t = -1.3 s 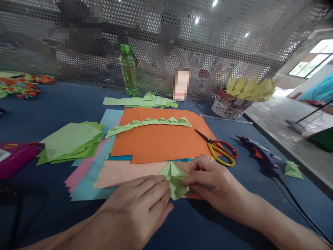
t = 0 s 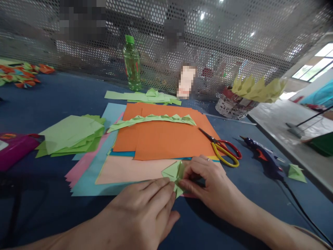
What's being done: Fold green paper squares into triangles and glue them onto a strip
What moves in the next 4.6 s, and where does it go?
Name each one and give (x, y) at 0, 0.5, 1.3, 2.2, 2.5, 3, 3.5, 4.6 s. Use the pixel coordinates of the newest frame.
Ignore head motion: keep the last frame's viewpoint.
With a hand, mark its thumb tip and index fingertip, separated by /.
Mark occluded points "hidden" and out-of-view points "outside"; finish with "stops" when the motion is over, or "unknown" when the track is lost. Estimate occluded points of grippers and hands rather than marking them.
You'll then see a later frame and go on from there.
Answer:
left hand: (175, 211)/(181, 200) (181, 209)/(184, 193) (187, 210)/(184, 196) (186, 213)/(182, 203) (185, 211)/(182, 201) (183, 219)/(181, 201) (185, 216)/(181, 201) (189, 218)/(183, 197)
right hand: (182, 181)/(189, 185) (183, 180)/(190, 185) (186, 180)/(187, 175) (187, 189)/(177, 179) (187, 186)/(178, 182) (190, 187)/(185, 188) (190, 193)/(187, 190) (193, 189)/(188, 190)

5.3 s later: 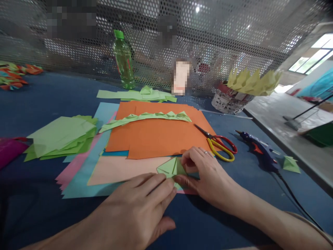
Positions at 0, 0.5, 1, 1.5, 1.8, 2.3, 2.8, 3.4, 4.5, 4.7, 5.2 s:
left hand: (179, 213)/(177, 195) (180, 216)/(175, 198) (181, 208)/(176, 193) (176, 200)/(179, 178) (176, 200)/(173, 183) (179, 207)/(178, 189) (175, 208)/(180, 188) (178, 212)/(178, 189) (175, 216)/(176, 191) (179, 216)/(176, 193) (180, 204)/(185, 180)
right hand: (177, 176)/(186, 167) (192, 166)/(175, 166) (186, 166)/(183, 174) (188, 176)/(184, 179) (188, 172)/(180, 178) (186, 175)/(179, 178) (185, 189)/(183, 183) (190, 179)/(185, 185) (206, 169)/(193, 176) (200, 164)/(180, 165) (193, 164)/(187, 170)

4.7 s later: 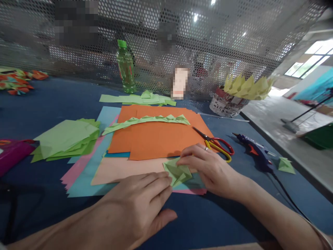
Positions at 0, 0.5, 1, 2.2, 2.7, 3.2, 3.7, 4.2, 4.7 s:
left hand: (178, 211)/(175, 192) (179, 201)/(183, 180) (178, 201)/(178, 186) (175, 213)/(181, 195) (176, 211)/(178, 189) (176, 213)/(181, 188) (182, 217)/(182, 190) (179, 224)/(180, 191) (176, 226)/(180, 189)
right hand: (198, 165)/(179, 166) (192, 165)/(186, 171) (193, 178)/(183, 182) (194, 180)/(188, 188) (193, 180)/(185, 188) (192, 181)/(184, 188) (188, 187)/(189, 190) (195, 183)/(193, 192) (180, 177)/(190, 169)

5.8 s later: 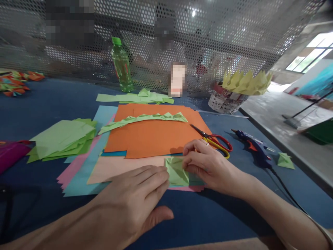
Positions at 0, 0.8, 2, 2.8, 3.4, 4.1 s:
left hand: (173, 209)/(173, 185) (177, 212)/(173, 192) (174, 234)/(173, 194) (175, 231)/(172, 194) (174, 221)/(176, 190) (177, 232)/(177, 194)
right hand: (189, 165)/(185, 171) (182, 182)/(179, 184) (185, 178)/(178, 185) (184, 183)/(184, 186) (184, 186)/(182, 189) (187, 179)/(181, 184)

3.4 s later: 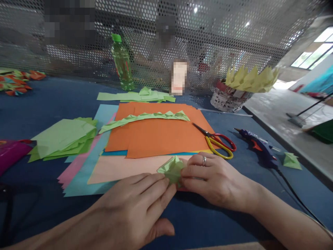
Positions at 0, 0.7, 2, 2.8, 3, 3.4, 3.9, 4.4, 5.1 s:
left hand: (176, 224)/(177, 191) (178, 235)/(179, 195) (179, 239)/(173, 198) (159, 173)/(168, 167) (153, 169)/(163, 172) (158, 173)/(159, 185) (163, 173)/(158, 182) (166, 165)/(154, 175) (165, 165)/(153, 175)
right hand: (185, 187)/(184, 190) (189, 179)/(183, 185) (182, 167)/(182, 155) (176, 178)/(180, 178) (179, 178)/(179, 179) (187, 168)/(182, 181) (177, 178)/(181, 181) (179, 170)/(186, 176) (180, 170)/(187, 177)

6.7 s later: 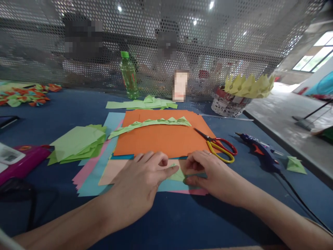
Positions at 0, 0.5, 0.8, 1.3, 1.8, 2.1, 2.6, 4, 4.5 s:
folded light green paper square: (177, 174) (174, 173) (173, 173) (172, 172) (172, 171) (171, 172) (171, 170) (171, 182) (173, 185)
left hand: (157, 175)/(179, 171) (156, 176)/(178, 173) (159, 173)/(179, 169) (166, 187)/(169, 190) (163, 168)/(165, 172) (171, 177)/(167, 177) (167, 171)/(156, 182) (167, 188)/(170, 176) (165, 182)/(168, 185)
right hand: (189, 180)/(191, 172) (178, 176)/(185, 170) (178, 176)/(180, 168) (179, 177)/(177, 164) (180, 176)/(178, 166) (178, 178)/(177, 167) (176, 177)/(176, 175) (180, 185)/(177, 178) (181, 186)/(179, 182)

